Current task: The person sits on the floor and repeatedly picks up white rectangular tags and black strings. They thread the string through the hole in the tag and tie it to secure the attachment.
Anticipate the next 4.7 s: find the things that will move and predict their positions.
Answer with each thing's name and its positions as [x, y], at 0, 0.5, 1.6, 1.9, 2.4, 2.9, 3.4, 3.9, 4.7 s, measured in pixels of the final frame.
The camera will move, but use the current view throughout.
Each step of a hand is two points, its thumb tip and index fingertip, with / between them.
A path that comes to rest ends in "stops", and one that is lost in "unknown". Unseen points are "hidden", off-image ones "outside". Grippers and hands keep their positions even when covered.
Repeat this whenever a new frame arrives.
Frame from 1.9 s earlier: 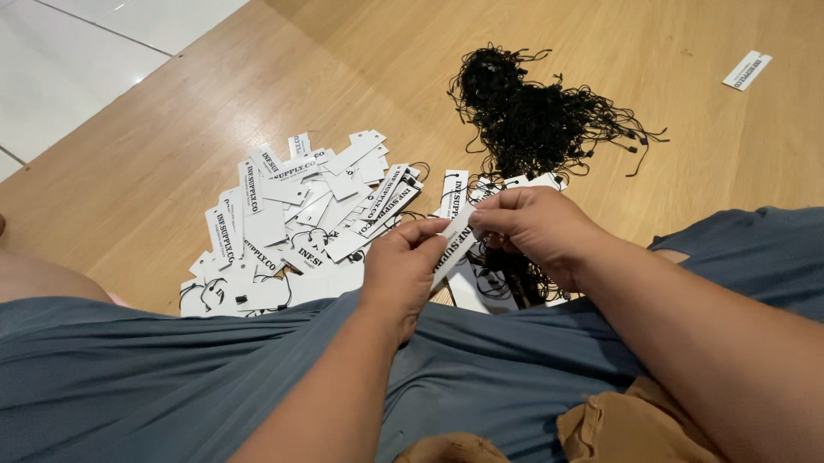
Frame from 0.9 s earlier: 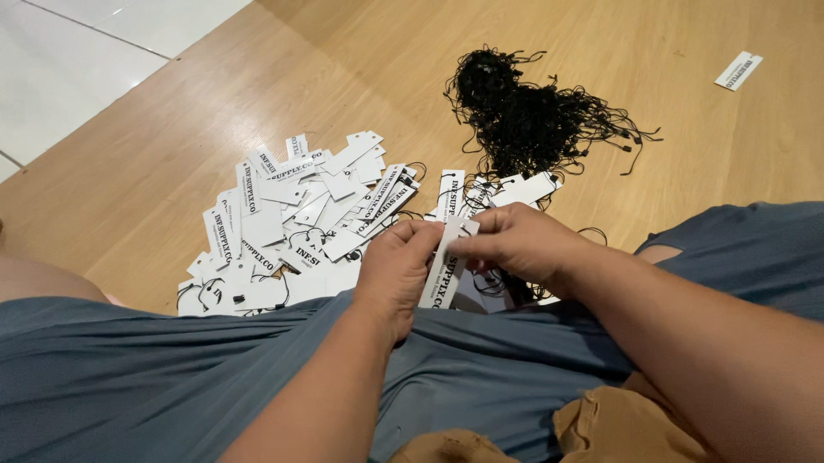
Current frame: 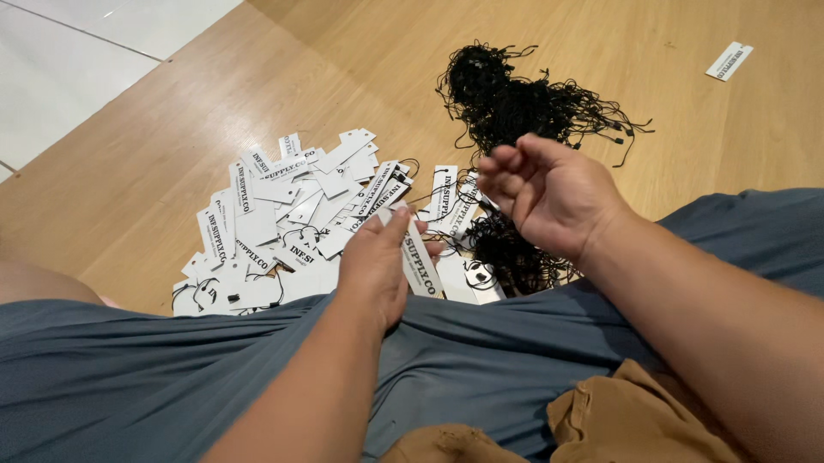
white printed hang tag: [417, 257] [421, 257] [372, 268] stops
white printed hang tag: [342, 150] [342, 150] [342, 150] [334, 133] [423, 201] [435, 264] [468, 306] [449, 278] [440, 272]
black tag string: [445, 211] [432, 237] [406, 247] [406, 247] hidden hidden hidden hidden hidden
black tag string: hidden hidden hidden hidden [488, 149] [449, 230] [489, 237] [461, 248] [473, 212]
left hand: [406, 208]/[411, 215] [416, 221]/[428, 211] [341, 193]/[322, 179] [320, 183]/[319, 169] [390, 204]/[406, 196] [438, 213]/[450, 231] [480, 264]/[482, 272] [444, 237]/[450, 248] [416, 233]/[423, 248]
right hand: [511, 138]/[510, 144] [442, 256]/[446, 254] [460, 176]/[462, 169] [468, 164]/[460, 147] [495, 149]/[492, 140] [449, 244]/[443, 233] [502, 245]/[499, 236] [469, 261]/[460, 250] [520, 130]/[534, 164]

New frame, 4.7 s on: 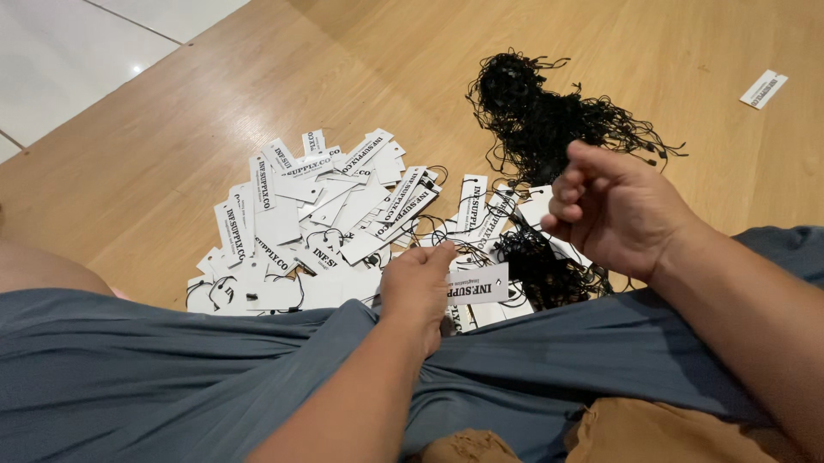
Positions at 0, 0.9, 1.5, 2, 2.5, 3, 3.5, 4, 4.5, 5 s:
white printed hang tag: [471, 284] [472, 285] [467, 290] [462, 286] [489, 267] [497, 291] [503, 283] [491, 290] [497, 286] [504, 285]
black tag string: [512, 225] [482, 250] [476, 266] [472, 263] [490, 251] [481, 254] [492, 245] [482, 251] [487, 248] [494, 246]
left hand: [450, 243]/[455, 258] [460, 244]/[474, 270] [493, 264]/[474, 285] [494, 274]/[479, 287] [479, 243]/[468, 255] [485, 255]/[480, 257] [478, 243]/[490, 252] [471, 255]/[472, 264] [485, 254]/[483, 260] [477, 267]/[478, 265]
right hand: [571, 145]/[584, 181] [492, 242]/[493, 245] [483, 272]/[479, 268] [477, 272]/[473, 266] [499, 256]/[502, 261] [490, 255]/[491, 256] [501, 244]/[504, 249] [504, 246]/[501, 253] [498, 248]/[500, 252] [506, 248]/[514, 253]

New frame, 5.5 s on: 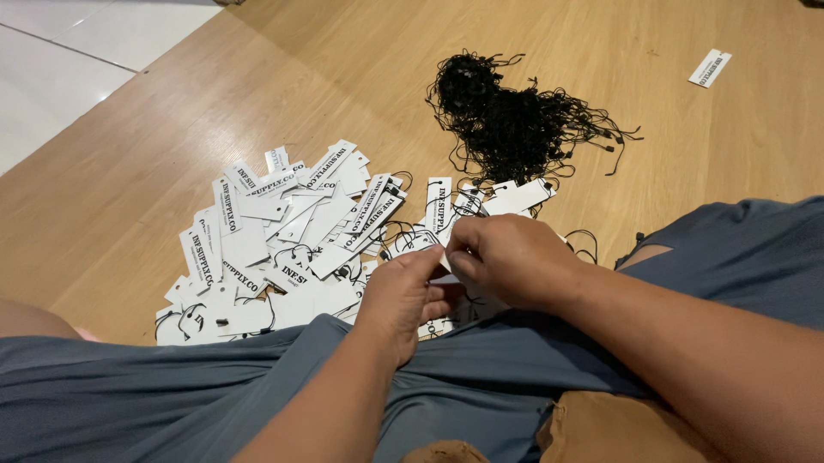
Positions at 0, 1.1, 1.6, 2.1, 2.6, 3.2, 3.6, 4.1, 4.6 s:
white printed hang tag: [453, 273] [448, 261] [441, 294] [426, 286] [432, 284] [433, 291] [441, 286] [438, 297] [430, 287]
black tag string: [445, 256] [457, 245] [442, 243] [442, 233] [442, 252] [436, 250] [439, 250] [444, 250] [438, 247]
left hand: [442, 245]/[448, 256] [437, 244]/[435, 258] [444, 253]/[443, 253] [414, 243]/[415, 249] [438, 240]/[448, 243] [422, 234]/[436, 247] [445, 229]/[484, 244] [431, 235]/[457, 266] [425, 235]/[432, 240]
right hand: [456, 256]/[459, 257] [470, 244]/[457, 227] [449, 234]/[437, 238] [472, 200]/[462, 221] [445, 267]/[443, 269] [454, 255]/[454, 263] [434, 279]/[440, 286] [451, 258]/[455, 264] [454, 259]/[458, 268]

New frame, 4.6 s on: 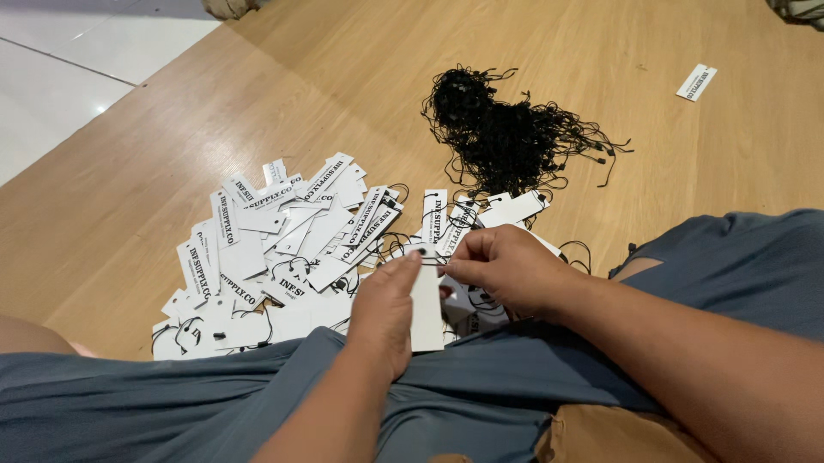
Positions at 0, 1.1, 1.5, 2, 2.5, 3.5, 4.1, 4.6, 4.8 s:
white printed hang tag: [425, 300] [442, 302] [456, 307] [443, 297] [416, 297] hidden [420, 306] stops
black tag string: hidden hidden hidden hidden hidden hidden hidden [433, 242] [439, 220]
left hand: [419, 248]/[427, 253] [433, 241]/[447, 304] [449, 260]/[453, 307] [441, 258]/[434, 260] [422, 268]/[417, 257] [427, 272]/[383, 219] [426, 259]/[432, 253] [404, 257]/[407, 257] [374, 243]/[365, 228]
right hand: [449, 272]/[453, 280] [446, 274]/[452, 283] [453, 266]/[457, 275] [453, 262]/[458, 271] [495, 209]/[493, 201] [404, 224]/[412, 228] [502, 211]/[496, 190] [437, 236]/[431, 239] [454, 218]/[446, 220]

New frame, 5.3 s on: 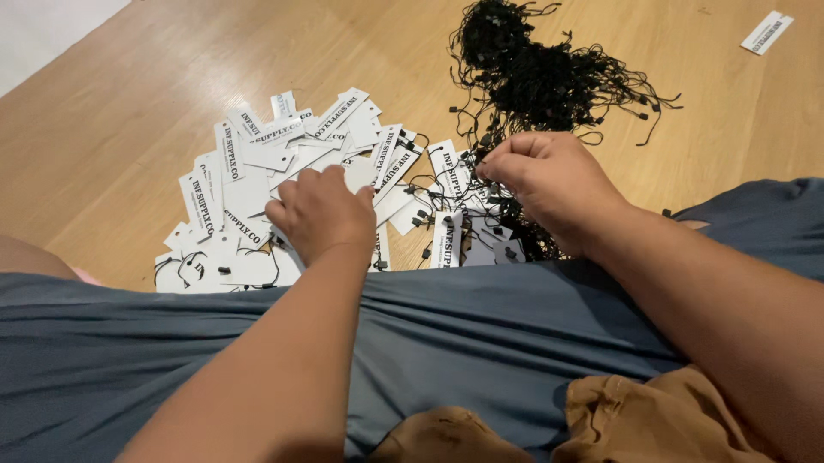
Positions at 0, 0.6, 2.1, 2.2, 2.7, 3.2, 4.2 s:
white printed hang tag: [328, 170] [405, 204] [423, 197] [423, 198] [419, 207] [429, 196] [414, 196]
black tag string: [475, 177] [452, 203] [464, 206] [463, 211] [457, 210] [472, 226] [462, 221]
left hand: [363, 192]/[341, 184] [376, 194]/[383, 199] [398, 181]/[404, 197] [401, 182]/[405, 198] [452, 205]/[454, 205] [475, 226]/[474, 237] [456, 202]/[433, 226]
right hand: [487, 167]/[477, 171] [458, 194]/[456, 196] [477, 202]/[480, 209] [472, 206]/[474, 212] [460, 218]/[472, 224] [460, 231]/[486, 234] [462, 224]/[473, 228]

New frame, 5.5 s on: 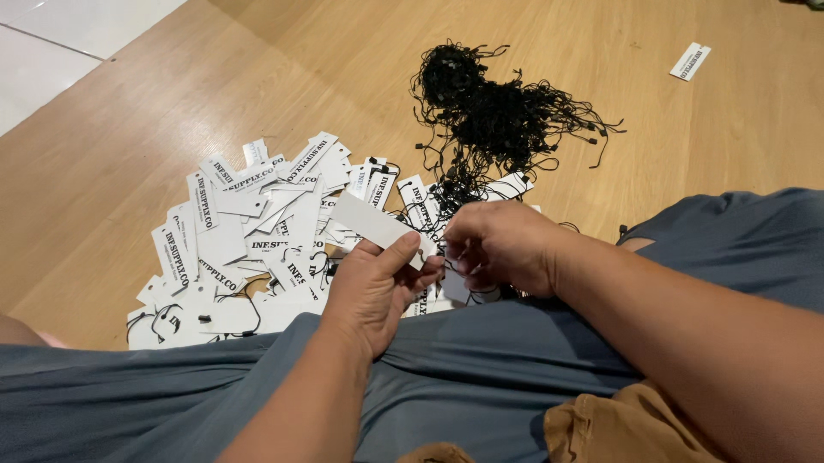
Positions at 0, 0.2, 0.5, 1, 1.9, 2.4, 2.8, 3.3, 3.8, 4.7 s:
white printed hang tag: [382, 229] [376, 229] [372, 237] [392, 237] [366, 241] [354, 241] [335, 244] [364, 235] [387, 242] [397, 229]
black tag string: [440, 257] [447, 234] [452, 225] [432, 259] [410, 264] [397, 250] [398, 247] [402, 260] [432, 246] [433, 251]
left hand: [421, 234]/[400, 245] [414, 229]/[392, 244] [406, 235]/[383, 250] [421, 243]/[405, 249] [420, 233]/[418, 259] [386, 222]/[396, 233] [386, 226]/[378, 245] [391, 218]/[395, 240] [423, 250]/[414, 252] [425, 248]/[404, 264]
right hand: [443, 238]/[445, 242] [493, 184]/[489, 189] [550, 147]/[534, 145] [446, 255]/[454, 258] [419, 272]/[415, 261] [418, 299]/[411, 291] [413, 279]/[410, 272] [413, 304]/[414, 304] [434, 227]/[432, 240] [438, 232]/[441, 244]

